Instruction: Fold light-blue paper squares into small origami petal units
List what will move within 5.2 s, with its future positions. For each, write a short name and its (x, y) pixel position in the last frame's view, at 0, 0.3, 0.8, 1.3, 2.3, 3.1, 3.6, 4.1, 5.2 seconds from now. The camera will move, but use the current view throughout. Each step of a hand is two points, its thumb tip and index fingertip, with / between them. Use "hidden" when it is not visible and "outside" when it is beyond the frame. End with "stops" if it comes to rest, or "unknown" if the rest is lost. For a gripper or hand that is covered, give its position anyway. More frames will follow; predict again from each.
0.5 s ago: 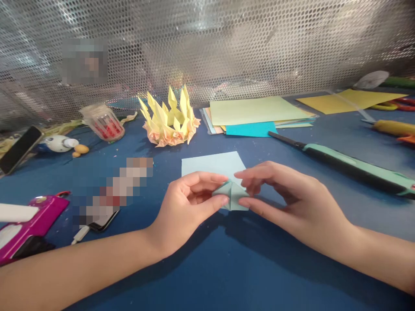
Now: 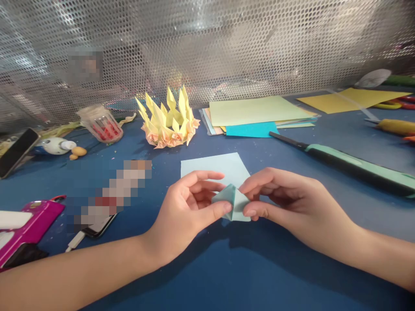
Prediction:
folded light-blue origami paper: (233, 203) (231, 205) (231, 210) (232, 212) (242, 197) (238, 194) (238, 199) (233, 195) (231, 194)
left hand: (236, 206)/(224, 180) (234, 213)/(229, 183) (243, 218)/(230, 187) (242, 222)/(230, 183) (245, 212)/(235, 182) (233, 205)/(240, 193) (240, 205)/(251, 209) (236, 194)/(236, 191) (232, 188)/(235, 196)
right hand: (238, 209)/(241, 198) (238, 214)/(242, 206) (240, 220)/(246, 224) (233, 234)/(236, 209) (231, 223)/(237, 197) (229, 216)/(231, 195) (241, 206)/(234, 180) (245, 204)/(238, 191) (241, 207)/(233, 189)

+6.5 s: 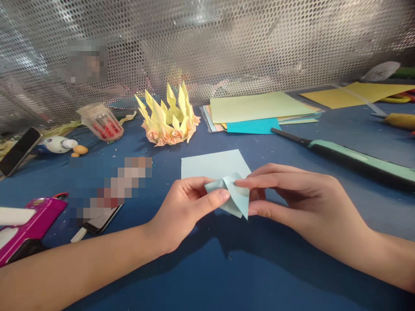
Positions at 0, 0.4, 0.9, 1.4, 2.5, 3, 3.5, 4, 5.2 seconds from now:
folded light-blue origami paper: (232, 194) (231, 195) (232, 204) (234, 204) (237, 214) (240, 215) (231, 206) (231, 198) (226, 201)
left hand: (233, 188)/(238, 195) (233, 187)/(236, 197) (234, 201)/(229, 206) (241, 214)/(241, 202) (244, 214)/(235, 228) (244, 216)/(234, 231) (241, 202)/(238, 204) (239, 201)/(235, 213) (239, 216)/(233, 219)
right hand: (243, 211)/(236, 188) (240, 211)/(233, 186) (240, 222)/(237, 201) (238, 220)/(238, 193) (236, 210)/(249, 215) (237, 205)/(257, 217) (238, 202)/(226, 197) (243, 206)/(239, 200) (246, 204)/(244, 212)

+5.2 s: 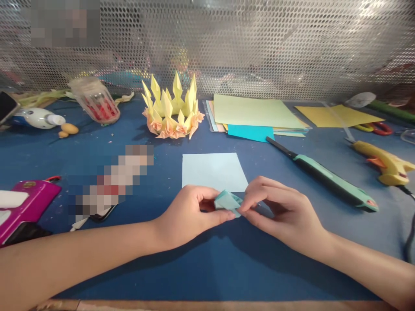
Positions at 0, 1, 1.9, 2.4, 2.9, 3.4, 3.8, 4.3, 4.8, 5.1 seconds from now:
left hand: (238, 217)/(232, 219) (241, 216)/(235, 209) (230, 202)/(230, 208) (231, 202)/(232, 210) (237, 201)/(225, 216) (232, 198)/(230, 200) (233, 202)/(241, 203) (237, 198)/(234, 181) (234, 199)/(234, 196) (231, 199)/(231, 196)
right hand: (244, 208)/(243, 215) (237, 214)/(243, 211) (241, 198)/(232, 190) (236, 203)/(237, 203) (232, 205)/(241, 199) (233, 201)/(242, 198) (244, 209)/(245, 207) (242, 214)/(239, 213) (240, 215)/(236, 216) (235, 214)/(233, 208)

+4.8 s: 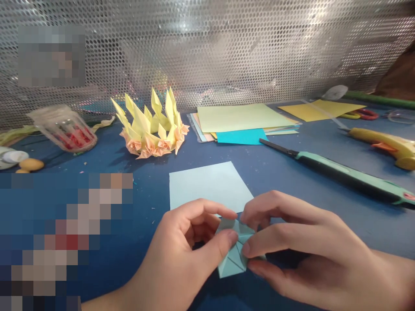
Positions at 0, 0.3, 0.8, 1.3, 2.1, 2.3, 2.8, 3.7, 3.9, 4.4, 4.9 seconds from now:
folded light-blue origami paper: (236, 246) (235, 244) (236, 227) (237, 235) (237, 228) (237, 226) (239, 235) (237, 230) (238, 233) (239, 231) (240, 234)
left hand: (239, 230)/(238, 223) (235, 229)/(235, 223) (245, 224)/(223, 199) (237, 236)/(224, 233) (238, 227)/(240, 218) (244, 238)/(241, 226) (240, 238)/(240, 242) (237, 231)/(242, 228) (238, 238)/(242, 236) (239, 236)/(242, 236) (240, 235)/(238, 239)
right hand: (253, 254)/(249, 259) (247, 255)/(241, 246) (243, 217)/(249, 225) (242, 227)/(244, 232) (244, 234)/(239, 231) (243, 230)/(243, 229) (246, 233)/(244, 241) (242, 224)/(241, 234) (243, 226)/(245, 237) (239, 229)/(240, 230) (243, 232)/(245, 238)

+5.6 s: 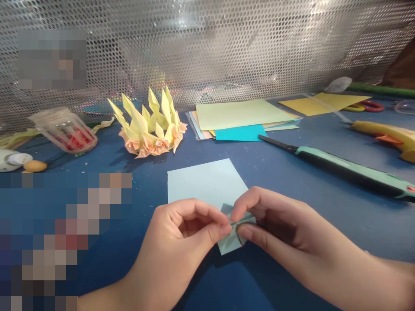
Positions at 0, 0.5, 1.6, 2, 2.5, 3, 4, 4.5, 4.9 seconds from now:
folded light-blue origami paper: (233, 228) (235, 225) (235, 229) (234, 227) (233, 216) (236, 237) (238, 245) (240, 255) (238, 252)
left hand: (233, 225)/(232, 235) (235, 233)/(233, 228) (232, 231)/(228, 229) (228, 232)/(234, 238) (227, 219)/(228, 212) (237, 227)/(216, 212) (239, 232)/(209, 234) (250, 266)/(217, 232) (244, 259)/(215, 221)
right hand: (237, 223)/(232, 228) (236, 222)/(232, 225) (237, 229)/(232, 228) (238, 227)/(237, 232) (245, 231)/(233, 212) (250, 279)/(243, 249) (241, 260)/(246, 250) (240, 252)/(239, 223) (234, 267)/(243, 248)

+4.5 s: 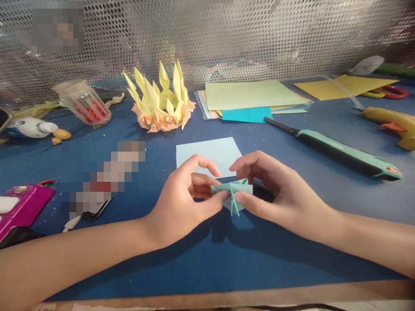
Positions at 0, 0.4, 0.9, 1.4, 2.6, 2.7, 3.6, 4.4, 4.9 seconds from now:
folded light-blue origami paper: (232, 194) (230, 193) (230, 183) (228, 177) (230, 201) (227, 201) (226, 186) (228, 186) (231, 181)
left hand: (238, 200)/(217, 180) (235, 197)/(216, 174) (232, 190)/(217, 164) (232, 183)/(215, 162) (235, 194)/(226, 202) (231, 188)/(220, 197) (233, 190)/(236, 181) (240, 189)/(230, 199) (242, 198)/(239, 195)
right hand: (232, 193)/(234, 177) (227, 200)/(235, 194) (228, 190)/(235, 185) (227, 191)/(227, 173) (232, 201)/(236, 199) (230, 199)/(234, 196) (233, 185)/(236, 185) (237, 188)/(241, 178) (239, 180)/(239, 168)

